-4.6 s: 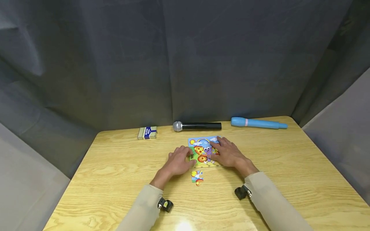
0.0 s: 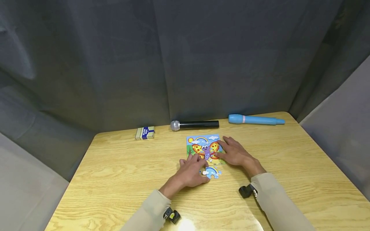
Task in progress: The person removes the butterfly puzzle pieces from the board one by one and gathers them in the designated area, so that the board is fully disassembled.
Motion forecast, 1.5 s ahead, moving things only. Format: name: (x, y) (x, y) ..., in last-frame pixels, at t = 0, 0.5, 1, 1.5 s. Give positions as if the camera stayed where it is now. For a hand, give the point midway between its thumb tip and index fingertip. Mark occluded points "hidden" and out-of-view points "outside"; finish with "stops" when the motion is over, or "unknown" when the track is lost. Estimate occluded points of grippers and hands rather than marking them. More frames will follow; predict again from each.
left hand: (213, 172) (213, 173) (214, 165) (209, 149)

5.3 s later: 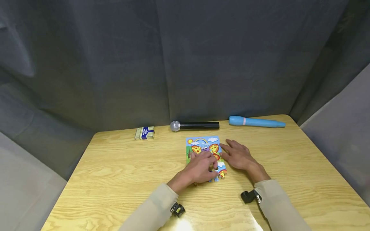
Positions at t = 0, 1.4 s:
puzzle piece with cloud: (221, 169) (227, 175)

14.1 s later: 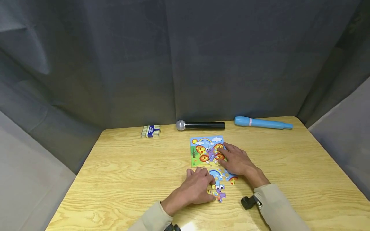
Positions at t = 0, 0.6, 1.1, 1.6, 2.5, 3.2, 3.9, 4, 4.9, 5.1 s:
puzzle piece with spotted wing: (219, 150) (219, 150) (219, 150) (219, 150) (219, 150) (219, 150) (220, 150) (219, 149) (221, 161) (223, 168)
left hand: (218, 190) (221, 180) (217, 166) (217, 158) (219, 149) (220, 150) (219, 149) (219, 149) (222, 161) (222, 168)

